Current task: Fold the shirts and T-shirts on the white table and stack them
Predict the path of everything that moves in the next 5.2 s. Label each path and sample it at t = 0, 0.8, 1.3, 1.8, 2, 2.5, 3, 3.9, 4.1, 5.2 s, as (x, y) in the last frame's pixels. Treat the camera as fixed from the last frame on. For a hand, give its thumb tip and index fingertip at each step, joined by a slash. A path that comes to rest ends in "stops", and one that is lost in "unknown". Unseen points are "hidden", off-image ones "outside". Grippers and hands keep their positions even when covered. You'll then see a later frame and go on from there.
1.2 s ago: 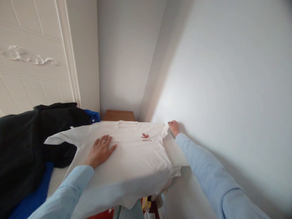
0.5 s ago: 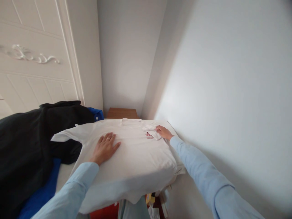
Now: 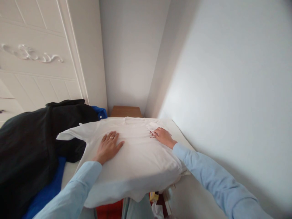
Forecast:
white T-shirt with red logo: (132, 156) (132, 155) (133, 154) (133, 154) (133, 154) (133, 154) (131, 149) (129, 151) (132, 152) (131, 153)
left hand: (122, 142)/(118, 134) (122, 142)/(118, 134) (122, 142)/(118, 134) (122, 142)/(118, 134) (122, 142)/(118, 134) (121, 142)/(118, 135) (164, 132)/(164, 127) (161, 130)/(159, 125) (161, 131)/(159, 126) (93, 129)/(94, 129)
right hand: (153, 134)/(153, 134) (157, 124)/(152, 123) (157, 122)/(155, 118) (157, 127)/(156, 122) (159, 127)/(159, 122) (163, 134)/(161, 129) (162, 134)/(161, 129) (168, 137)/(165, 131) (168, 137)/(165, 132) (104, 140)/(103, 132)

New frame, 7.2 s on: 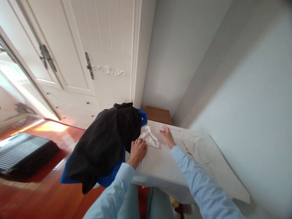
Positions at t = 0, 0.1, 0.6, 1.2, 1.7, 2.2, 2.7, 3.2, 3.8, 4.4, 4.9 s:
right hand: (156, 132)/(160, 128) (154, 135)/(156, 130) (167, 138)/(167, 137) (157, 134)/(161, 135) (164, 140)/(164, 137) (164, 140)/(168, 140) (157, 144)/(156, 136) (155, 142)/(153, 139) (155, 131)/(151, 129) (149, 122)/(147, 124) (147, 126)/(144, 124)

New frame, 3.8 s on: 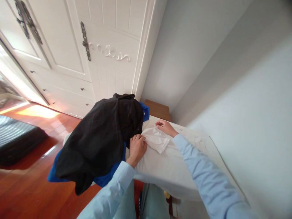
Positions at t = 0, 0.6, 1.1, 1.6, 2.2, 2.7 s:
white T-shirt with red logo: (168, 158) (167, 156) (166, 155) (169, 156) (172, 155) (175, 157)
left hand: (144, 141)/(146, 141) (144, 142)/(146, 142) (144, 142)/(145, 140) (147, 142)/(145, 140) (169, 149)/(163, 138) (169, 142)/(165, 135)
right hand: (157, 128)/(153, 126) (151, 118)/(148, 119) (148, 122)/(146, 119) (149, 130)/(147, 123) (192, 153)/(192, 145) (192, 148)/(192, 141)

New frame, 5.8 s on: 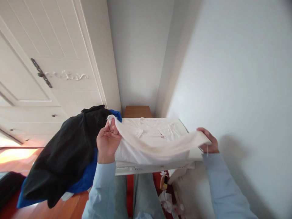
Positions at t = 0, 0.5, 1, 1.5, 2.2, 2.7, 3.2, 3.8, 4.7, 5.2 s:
white T-shirt with red logo: (155, 145) (150, 135) (151, 138) (150, 138) (148, 137) (149, 138) (150, 138) (150, 139) (148, 138) (146, 139)
left hand: (108, 126)/(109, 122) (123, 125)/(120, 122) (129, 121)/(127, 122) (125, 120)/(123, 116) (126, 120)/(127, 117) unknown
right hand: (201, 131)/(197, 132) (179, 129)/(178, 127) (173, 126)/(173, 124) (172, 122)/(172, 121) (167, 125)/(168, 125) (177, 122)/(178, 122) (174, 119)/(176, 116) (165, 123)/(164, 123) (147, 122)/(143, 119) (153, 123)/(150, 119)

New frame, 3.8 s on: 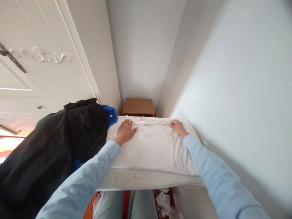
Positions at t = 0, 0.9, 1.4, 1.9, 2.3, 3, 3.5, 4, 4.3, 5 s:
white T-shirt with red logo: (151, 145) (149, 145) (147, 145) (152, 143) (149, 143) (156, 153) (162, 152) (177, 153) (176, 153) (179, 153)
left hand: (136, 128)/(131, 121) (134, 129)/(134, 129) (135, 129)/(131, 124) (135, 128)/(131, 122) (132, 142)/(131, 134) (142, 145)/(138, 138) (143, 145)/(141, 137) (170, 163)/(165, 149) (168, 169)/(164, 151) (166, 171)/(165, 152)
right hand: (170, 125)/(169, 125) (149, 122)/(144, 119) (156, 125)/(153, 119) (175, 135)/(174, 129) (177, 152)/(174, 143) (178, 164)/(175, 153) (155, 135)/(157, 128) (177, 133)/(179, 129) (176, 128)/(176, 125) (180, 120)/(179, 120)

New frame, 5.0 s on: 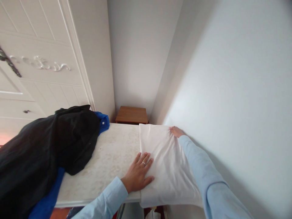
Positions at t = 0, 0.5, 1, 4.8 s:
white T-shirt with red logo: (168, 162) (168, 162) (167, 165) (162, 186)
black shirt: (39, 158) (39, 158) (39, 158) outside
left hand: (153, 179)/(154, 160) (154, 179)/(154, 160) (157, 214)/(159, 186) unknown
right hand: (170, 129)/(170, 130) (165, 131)/(165, 128) (160, 141)/(158, 136) outside/(135, 218)

